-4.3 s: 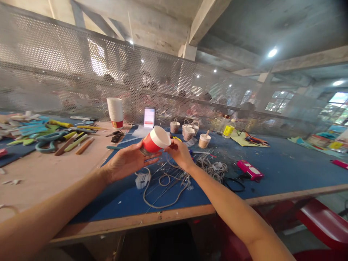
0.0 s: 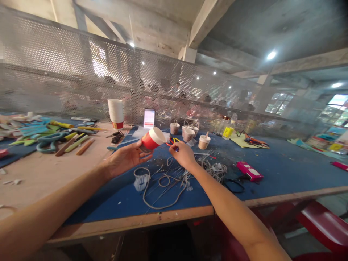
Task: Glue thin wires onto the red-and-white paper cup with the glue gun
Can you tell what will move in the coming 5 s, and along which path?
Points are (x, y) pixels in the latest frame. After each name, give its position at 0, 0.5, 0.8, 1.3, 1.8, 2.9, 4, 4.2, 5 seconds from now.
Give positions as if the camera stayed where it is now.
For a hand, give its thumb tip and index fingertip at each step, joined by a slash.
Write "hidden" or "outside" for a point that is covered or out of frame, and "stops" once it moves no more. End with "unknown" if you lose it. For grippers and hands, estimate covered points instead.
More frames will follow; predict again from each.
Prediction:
red-and-white paper cup: (152, 139) (160, 148) (154, 141) (158, 143) (158, 144) (157, 143) stops
thin grey wire: (167, 151) (165, 164) (164, 153) (156, 155) (157, 155) (156, 155) (155, 156) (156, 155) (154, 158)
left hand: (143, 143)/(150, 141) (149, 149)/(158, 146) (147, 145)/(152, 143) (155, 154)/(153, 147) (156, 153)/(155, 147) (153, 149)/(153, 147) stops
right hand: (172, 149)/(170, 150) (158, 155)/(160, 157) (162, 150)/(163, 152) (156, 150)/(156, 153) (156, 152)/(157, 155) (157, 151)/(157, 154) (155, 153)/(157, 155) (156, 152)/(156, 155) (154, 156)/(156, 158)

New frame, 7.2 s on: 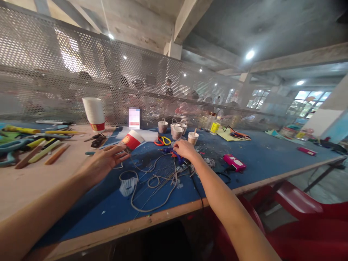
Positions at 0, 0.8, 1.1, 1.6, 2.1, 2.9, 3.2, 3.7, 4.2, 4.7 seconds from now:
red-and-white paper cup: (132, 141) (131, 141) (131, 141) (132, 141) (145, 147) (152, 151) (148, 148) (142, 143) (149, 149) (144, 145)
blue hot glue gun: (177, 154) (177, 154) (175, 151) (172, 152) (170, 140) (141, 140) (136, 138) (131, 135) (137, 140) (168, 130)
left hand: (126, 146)/(125, 146) (124, 149)/(125, 147) (124, 149)/(125, 146) (125, 148)/(127, 146) (134, 151)/(141, 147) (140, 157)/(148, 149) (136, 155)/(143, 148) (129, 150)/(139, 144) (136, 155)/(145, 148) (135, 150)/(141, 148)
right hand: (175, 148)/(174, 148) (182, 151)/(179, 150) (184, 150)/(181, 149) (177, 149)/(179, 151) (176, 139)/(176, 141) (160, 144)/(155, 139) (161, 144)/(156, 130) (159, 142)/(159, 137) (150, 148)/(144, 155) (164, 136)/(163, 136)

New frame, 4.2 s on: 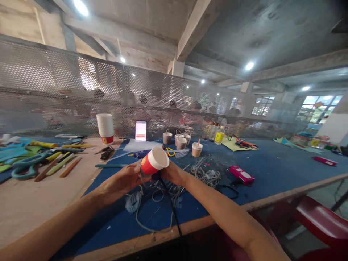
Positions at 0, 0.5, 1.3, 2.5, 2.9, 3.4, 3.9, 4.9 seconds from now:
red-and-white paper cup: (154, 161) (150, 157) (151, 159) (141, 152) stops
blue hot glue gun: (144, 154) (173, 143) (165, 148) (154, 160) stops
left hand: (142, 167)/(150, 160) (141, 163)/(146, 160) (144, 165)/(147, 160) (136, 159)/(133, 158) (138, 159)/(134, 159) (138, 160)/(134, 159) (138, 160)/(135, 159) (135, 158)/(135, 158)
right hand: (155, 161)/(149, 167) (168, 148)/(168, 148) (157, 156)/(156, 157) (150, 168)/(157, 172) (151, 167)/(154, 165) (151, 167)/(153, 163) (151, 168)/(156, 165) (152, 168)/(156, 165)

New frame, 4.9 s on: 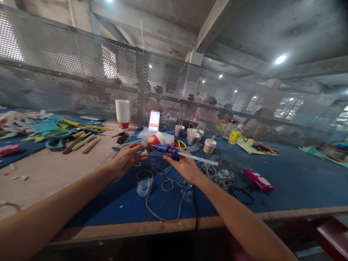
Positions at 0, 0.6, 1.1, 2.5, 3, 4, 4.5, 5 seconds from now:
blue hot glue gun: (167, 150) (167, 151) (167, 151) (168, 150) (181, 142) (188, 146) (187, 148) (188, 152)
right hand: (164, 157)/(168, 155) (164, 157)/(168, 158) (165, 157)/(168, 158) (164, 157)/(167, 159) (178, 141)/(177, 149) (184, 147)/(187, 152) (182, 151)/(190, 156) (183, 151)/(191, 156)

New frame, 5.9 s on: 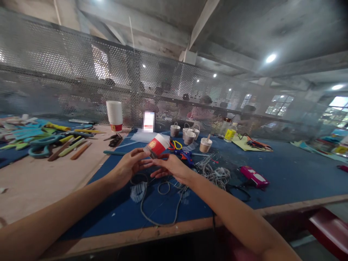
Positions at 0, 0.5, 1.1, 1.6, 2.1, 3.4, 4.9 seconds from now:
thin grey wire: (154, 163) (159, 162) (163, 158) (155, 161) (155, 164) (161, 159) (158, 160)
left hand: (151, 154)/(149, 151) (151, 153)/(149, 152) (150, 154)/(153, 154) (151, 157)/(153, 156) (152, 158)/(153, 157) (153, 158)/(151, 155) (153, 155)/(156, 155)
right hand: (152, 161)/(154, 159) (155, 157)/(158, 158) (160, 151)/(157, 155) (155, 159)/(155, 165) (155, 162)/(156, 167) (160, 152)/(162, 152) (158, 156)/(159, 157)

